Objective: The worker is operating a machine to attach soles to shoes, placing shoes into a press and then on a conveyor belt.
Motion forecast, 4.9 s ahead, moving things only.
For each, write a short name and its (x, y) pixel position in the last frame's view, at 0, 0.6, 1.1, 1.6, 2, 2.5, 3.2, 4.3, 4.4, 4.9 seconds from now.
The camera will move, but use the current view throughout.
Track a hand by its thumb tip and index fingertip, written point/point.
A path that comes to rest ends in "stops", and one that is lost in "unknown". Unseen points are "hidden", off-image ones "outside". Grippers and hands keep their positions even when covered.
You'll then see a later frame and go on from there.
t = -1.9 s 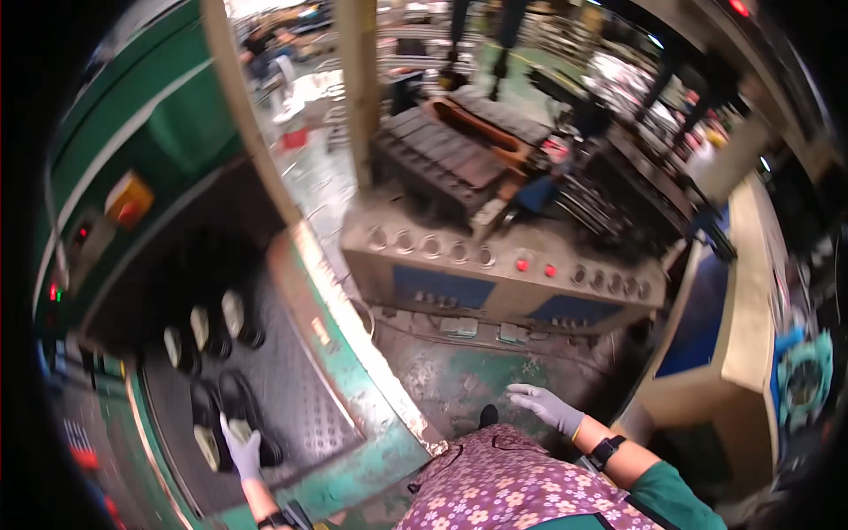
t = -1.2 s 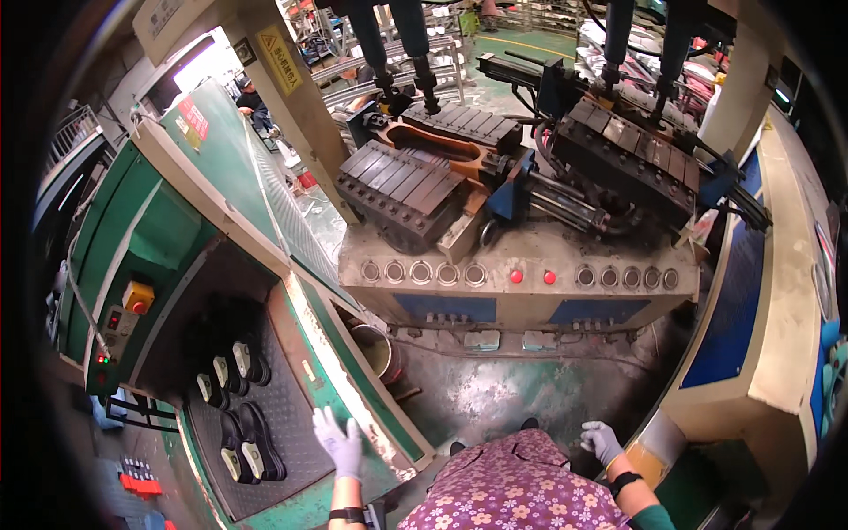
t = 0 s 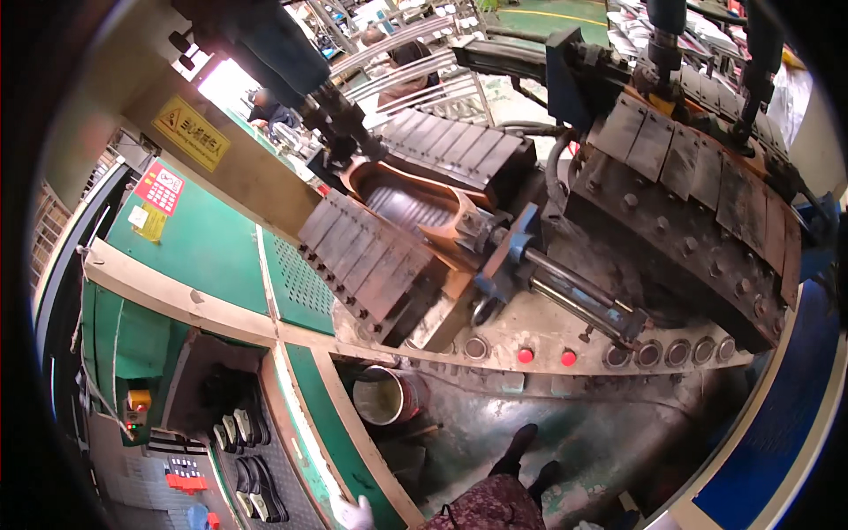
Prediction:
black shoe on a green last: hidden hidden hidden hidden hidden hidden hidden outside outside (364, 483)
left hand: (360, 494)/(339, 489) (461, 287)/(468, 260) (465, 262)/(468, 259) (462, 249)/(461, 248) (542, 493)/(535, 487) outside outside outside outside (376, 431)/(413, 408)
right hand: (581, 520)/(578, 528) (608, 511)/(598, 521) (604, 515)/(592, 522) outside/(583, 529) outside outside outside outside outside (420, 528)/(471, 478)

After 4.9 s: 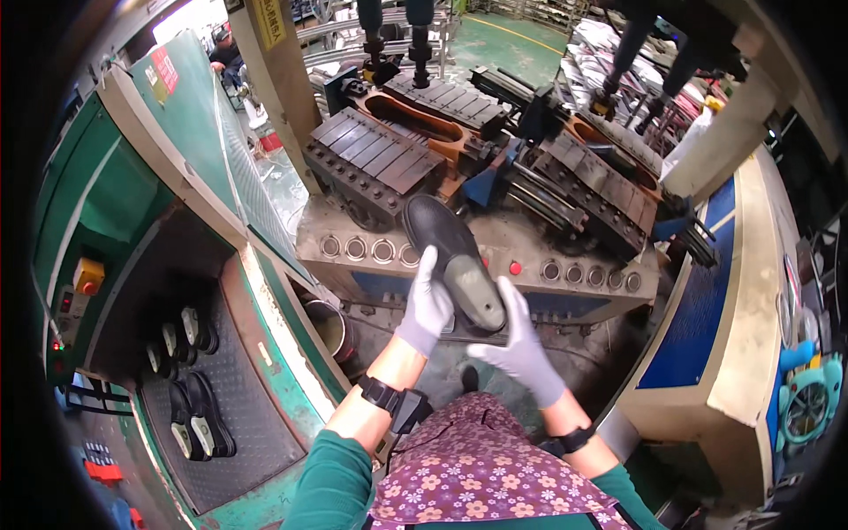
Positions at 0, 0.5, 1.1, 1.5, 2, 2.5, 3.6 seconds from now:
black shoe on a green last: (453, 262) (455, 123) (414, 112) (401, 118) (402, 123) (419, 86) (419, 86)
left hand: (433, 249)/(454, 239) (389, 221)/(401, 213) (361, 435)/(367, 431) (372, 449)/(381, 439) (366, 424)/(370, 421) (310, 415)/(292, 408) (322, 412)/(296, 402)
right hand: (475, 340)/(513, 276) (476, 132)/(483, 120) (421, 114)/(428, 107) (409, 120)/(417, 109) (418, 140)/(422, 122) (445, 163)/(441, 170) (529, 343)/(523, 353)

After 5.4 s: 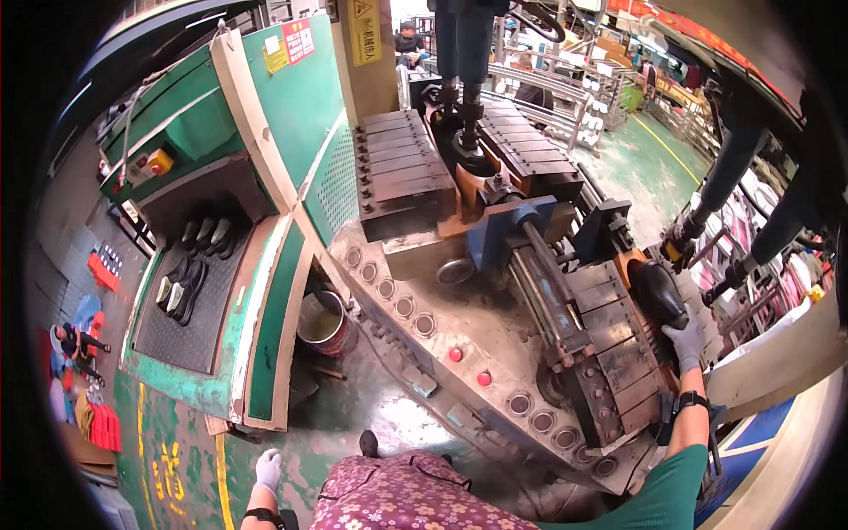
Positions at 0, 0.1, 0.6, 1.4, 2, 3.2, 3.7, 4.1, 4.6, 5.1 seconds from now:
black shoe on a green last: (659, 294) (670, 293) (694, 290) (188, 303) (175, 299) (141, 466) (141, 466) (141, 466) (141, 466) hidden
left hand: (279, 455)/(277, 449) (280, 444)/(279, 436) (374, 381)/(391, 349) (201, 286)/(215, 293) (214, 308)/(207, 285) outside outside outside outside outside
right hand: (664, 330)/(687, 304) (667, 329)/(691, 304) (689, 332)/(707, 306) (263, 404)/(277, 382) (299, 435)/(304, 427) outside outside outside outside outside

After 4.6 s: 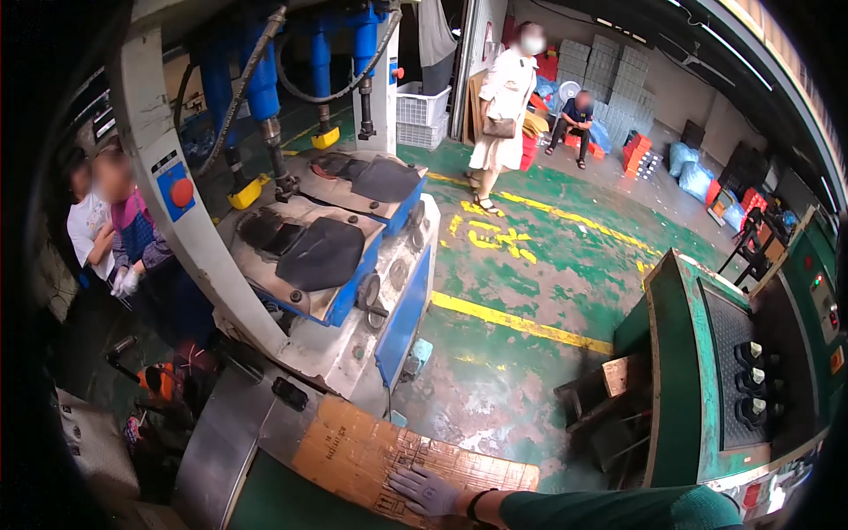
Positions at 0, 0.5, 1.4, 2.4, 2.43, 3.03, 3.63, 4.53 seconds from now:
right hand: (408, 502)/(392, 480) (414, 486)/(411, 478) outside unknown

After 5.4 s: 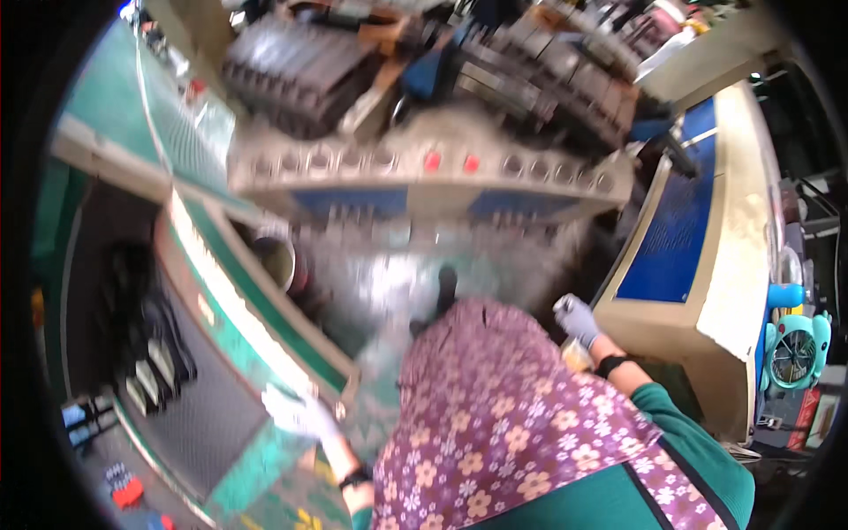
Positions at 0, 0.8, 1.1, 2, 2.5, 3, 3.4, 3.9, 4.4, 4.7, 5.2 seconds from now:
black shoe on a green last: (337, 28) (337, 28) (337, 28) (337, 28) (328, 27) (327, 38) (319, 39) (326, 20) (314, 24) (259, 161) (200, 425)
left hand: (293, 385)/(267, 387) (291, 400)/(269, 400) (276, 373)/(265, 366) (260, 322)/(222, 321) (239, 278)/(210, 264) (250, 275)/(222, 271) (251, 285)/(225, 287) (261, 320)/(246, 336) (237, 308)/(202, 295) (226, 283)/(219, 281) (182, 432)/(196, 418)
right hand: (555, 314)/(557, 312) (536, 364)/(535, 365) (536, 347)/(530, 349) (375, 133)/(367, 137) (342, 33)/(357, 23) (336, 45)/(351, 32) (327, 49)/(337, 36) (344, 24)/(353, 14) (339, 39)/(334, 8) (270, 197)/(274, 163) (272, 426)/(252, 390)

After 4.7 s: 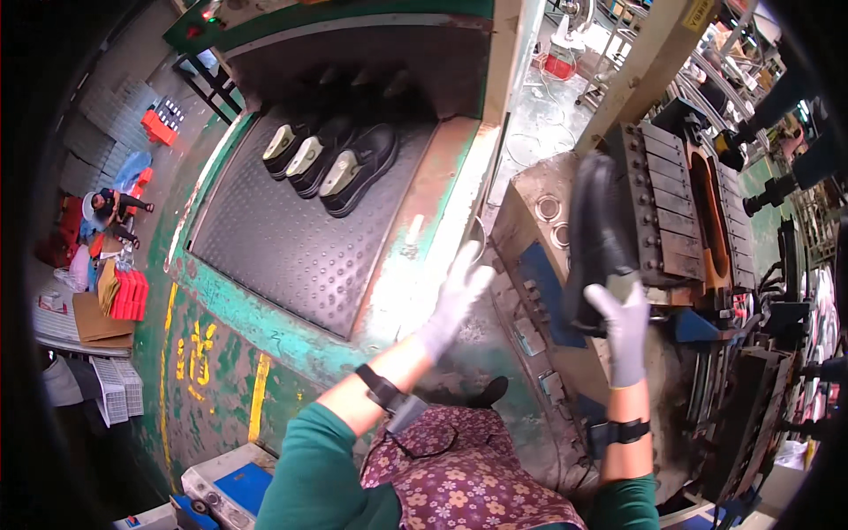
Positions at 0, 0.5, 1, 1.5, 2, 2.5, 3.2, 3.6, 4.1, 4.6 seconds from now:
black shoe on a green last: (603, 242) (286, 241) (255, 224) (256, 220) stops
black shoe on a green last: hidden hidden hidden hidden hidden outside outside outside outside (632, 471)
left hand: (485, 269)/(471, 243) (270, 223)/(293, 235) (243, 203)/(257, 211) (253, 232)/(246, 206) (364, 267)/(376, 257) (445, 499)/(444, 492) (437, 505)/(439, 500) (436, 508)/(439, 500) outside (644, 404)/(651, 417)
right hand: (589, 289)/(611, 267) (350, 361)/(374, 321) (424, 436)/(451, 418) (447, 475)/(464, 465) (408, 507)/(418, 505) outside outside outside outside (574, 494)/(619, 488)

